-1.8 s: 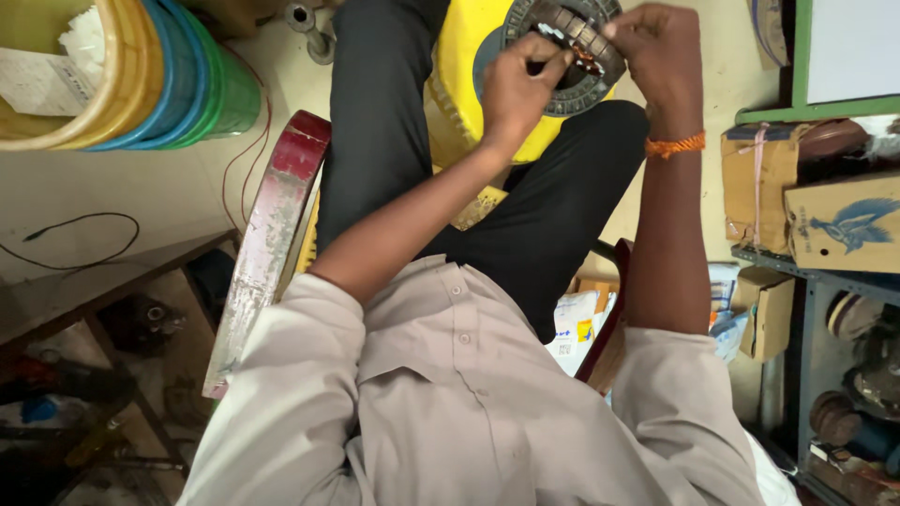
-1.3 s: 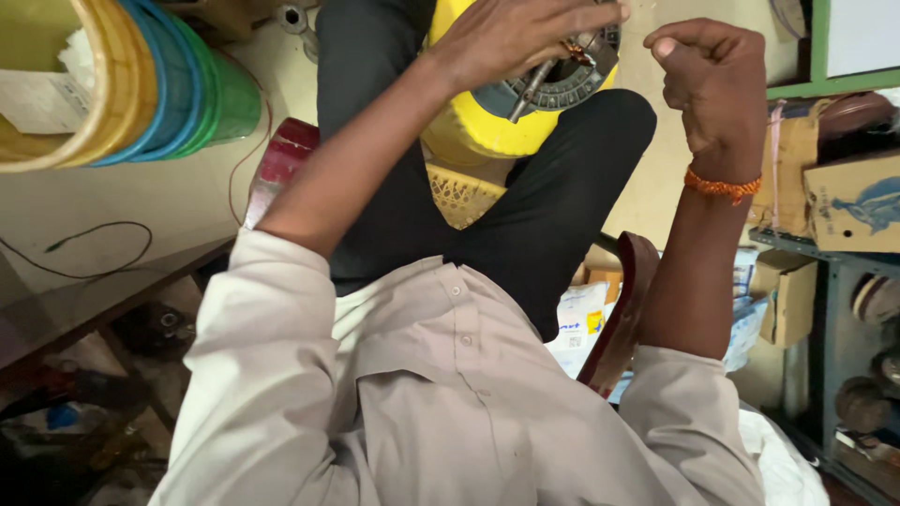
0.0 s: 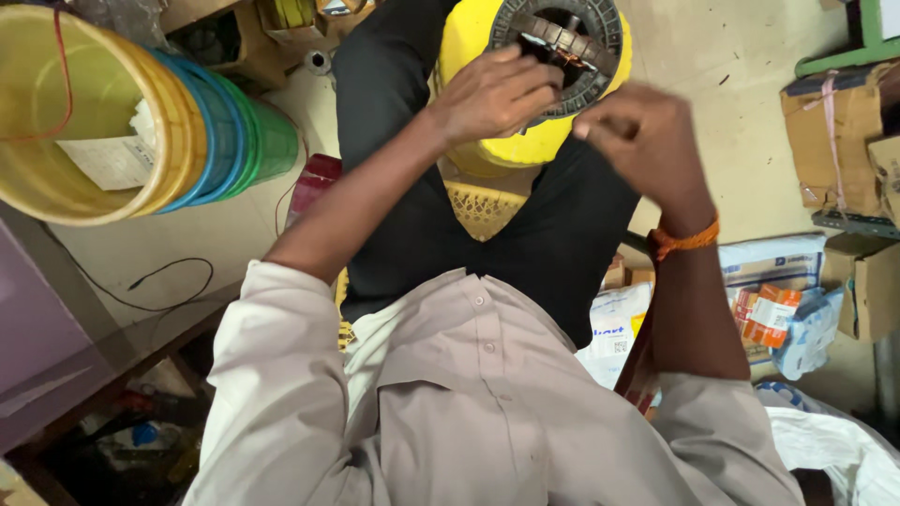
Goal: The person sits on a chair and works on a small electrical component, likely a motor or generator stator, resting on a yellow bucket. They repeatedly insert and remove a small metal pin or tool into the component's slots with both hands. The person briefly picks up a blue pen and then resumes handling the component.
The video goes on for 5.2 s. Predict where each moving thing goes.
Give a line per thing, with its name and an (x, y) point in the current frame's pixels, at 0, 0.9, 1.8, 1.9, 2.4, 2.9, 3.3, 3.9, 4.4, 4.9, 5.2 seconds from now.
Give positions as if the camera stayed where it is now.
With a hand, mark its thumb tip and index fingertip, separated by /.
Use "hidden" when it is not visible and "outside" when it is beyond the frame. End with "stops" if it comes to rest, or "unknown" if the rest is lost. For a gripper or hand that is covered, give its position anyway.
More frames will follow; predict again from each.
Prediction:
metal motor stator with shaft and copper windings: (562, 45) (574, 48) (573, 47) (573, 44) (574, 44) (567, 38) (582, 40) (578, 45) (578, 51) (569, 38) (574, 34)
left hand: (545, 98)/(548, 89) (556, 58)/(567, 32) (569, 58)/(596, 11) (570, 56)/(597, 8) (547, 83)/(552, 79) (558, 58)/(547, 68) (567, 57)/(561, 40) (583, 58)/(603, 13) (561, 73)/(581, 65) (561, 69)/(547, 72) (565, 53)/(551, 58)
right hand: (588, 123)/(587, 118) (635, 35)/(634, 38) (590, 78)/(591, 74) (588, 82)/(589, 77) (580, 122)/(577, 112) (598, 4)/(618, 8) (643, 29)/(642, 32) (614, 57)/(617, 59) (567, 106)/(570, 103) (605, 21)/(611, 17) (612, 3)/(615, 1)

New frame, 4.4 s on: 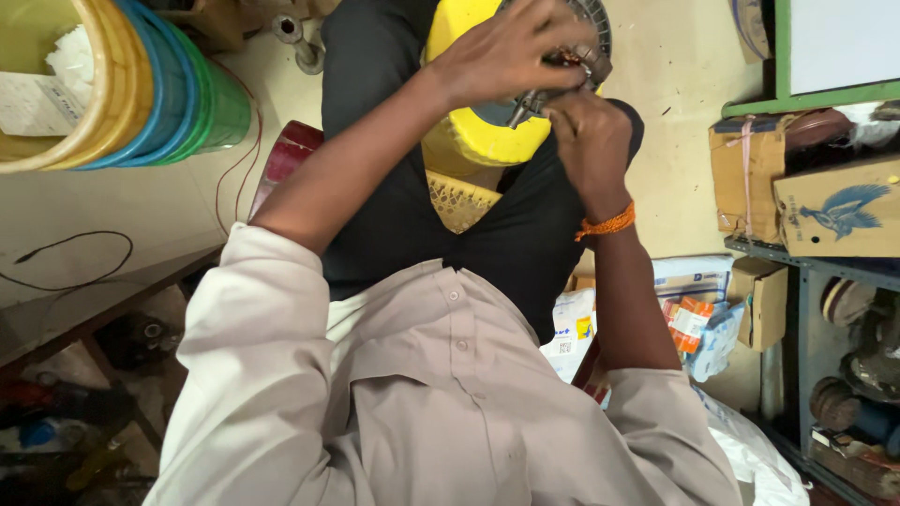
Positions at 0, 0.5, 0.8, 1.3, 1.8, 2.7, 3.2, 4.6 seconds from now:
metal motor stator with shaft and copper windings: (567, 56) (557, 43) (561, 41) (565, 53) (562, 52) (554, 42) (561, 46) (570, 51)
left hand: (548, 75)/(569, 71) (546, 73)/(532, 73) (551, 58)/(536, 61) (553, 62)/(599, 29) (555, 63)/(596, 16) (544, 66)/(533, 73) (546, 63)/(535, 69) (561, 61)/(612, 13)
right hand: (548, 109)/(553, 106) (595, 32)/(601, 28) (598, 18)/(600, 16) (643, 50)/(640, 53) (572, 97)/(575, 96) (586, 23)/(593, 28) (588, 24)/(595, 23) (560, 104)/(567, 103)

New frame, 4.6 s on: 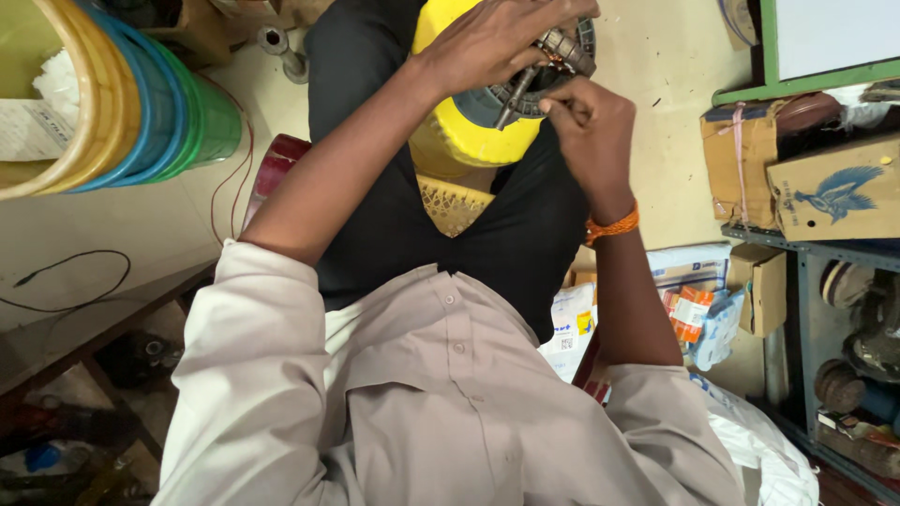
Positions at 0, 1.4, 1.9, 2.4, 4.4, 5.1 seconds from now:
left hand: (547, 59)/(594, 10) (549, 54)/(530, 57) (553, 60)/(598, 15) (544, 61)/(582, 25) (550, 67)/(582, 28) (524, 93)/(532, 85)
right hand: (547, 102)/(555, 101) (592, 25)/(596, 30) (616, 61)/(611, 60) (551, 101)/(548, 96) (592, 63)/(594, 66) (539, 142)/(540, 136)

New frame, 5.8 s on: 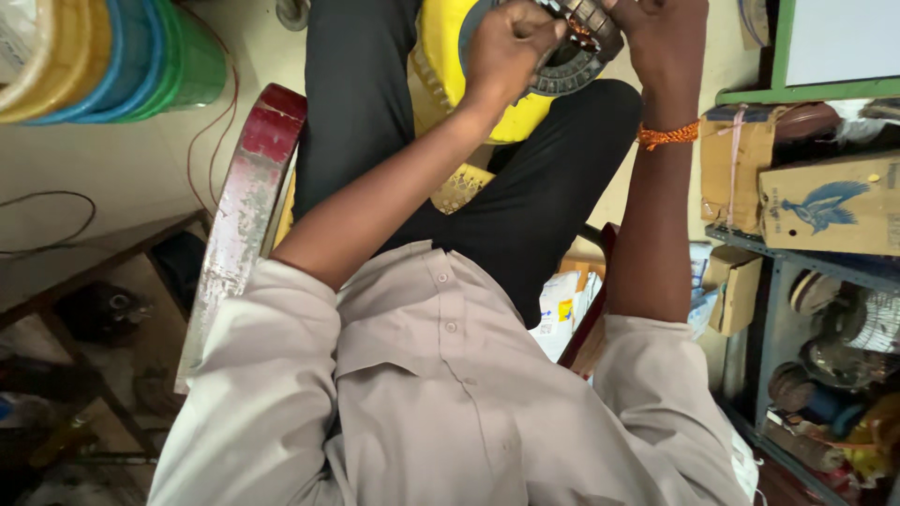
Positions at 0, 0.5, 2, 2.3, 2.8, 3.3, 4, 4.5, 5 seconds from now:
left hand: (562, 22)/(552, 31) (568, 41)/(587, 9) (557, 35)/(541, 39) (554, 29)/(541, 39) (561, 35)/(549, 25) (569, 43)/(579, 21) (559, 41)/(559, 26) outside outside
right hand: outside/(631, 6) (657, 30)/(655, 42) outside/(633, 6) outside/(614, 3) outside/(623, 5) (659, 30)/(659, 41) (538, 83)/(543, 81) (517, 88)/(533, 91) (490, 121)/(491, 117)

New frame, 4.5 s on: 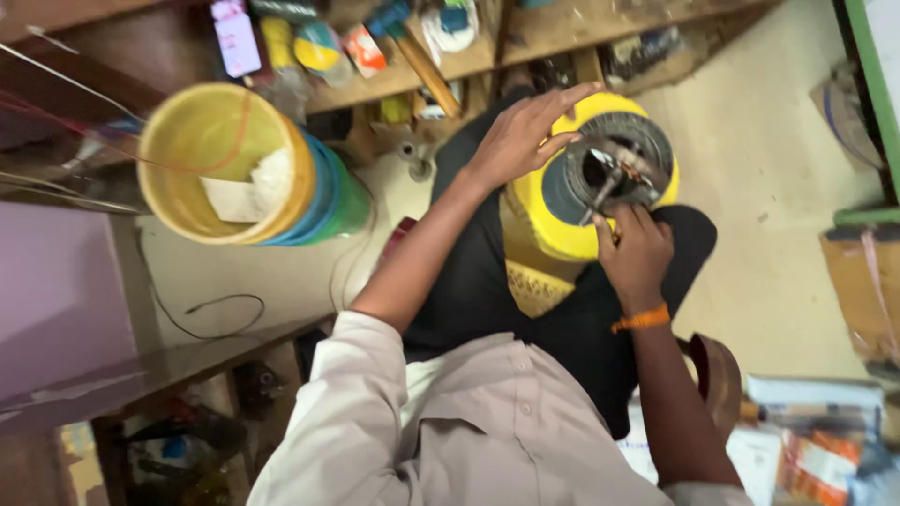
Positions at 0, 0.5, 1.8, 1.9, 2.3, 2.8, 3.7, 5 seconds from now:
left hand: (576, 141)/(593, 85) outside (377, 57)/(373, 58) (377, 57)/(373, 58) (379, 70)/(375, 66) (442, 133)/(438, 123) (379, 200)/(362, 211) (470, 217)/(469, 215)
right hand: (596, 219)/(611, 220) (572, 245)/(572, 242) unknown

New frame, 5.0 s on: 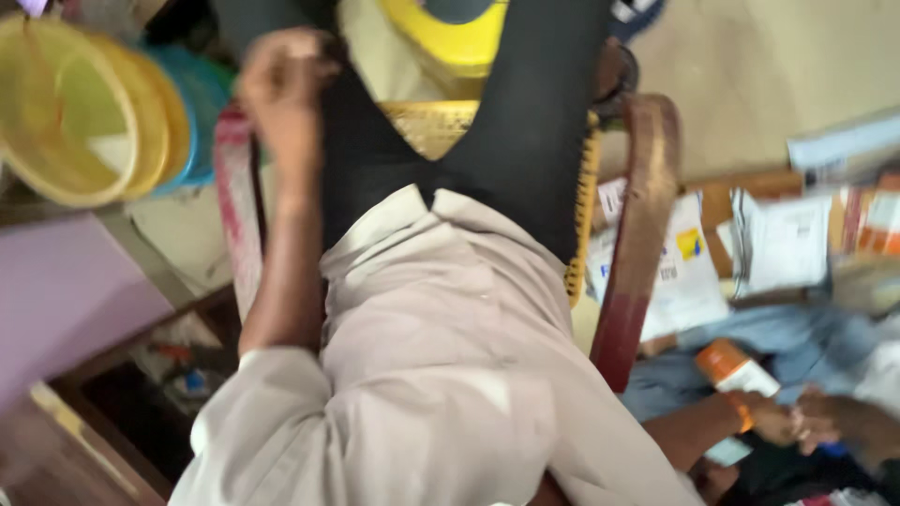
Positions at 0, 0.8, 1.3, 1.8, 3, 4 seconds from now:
grey marker pen with blue end: hidden (660, 158) (562, 8) outside outside outside
blue pen cap: hidden (578, 129) (438, 45) hidden outside outside
left hand: (304, 51)/(305, 49) (567, 154)/(578, 120) (434, 70)/(441, 32) outside outside outside
right hand: (818, 382)/(819, 389) (602, 139)/(609, 145) (814, 117)/(800, 82) outside outside outside

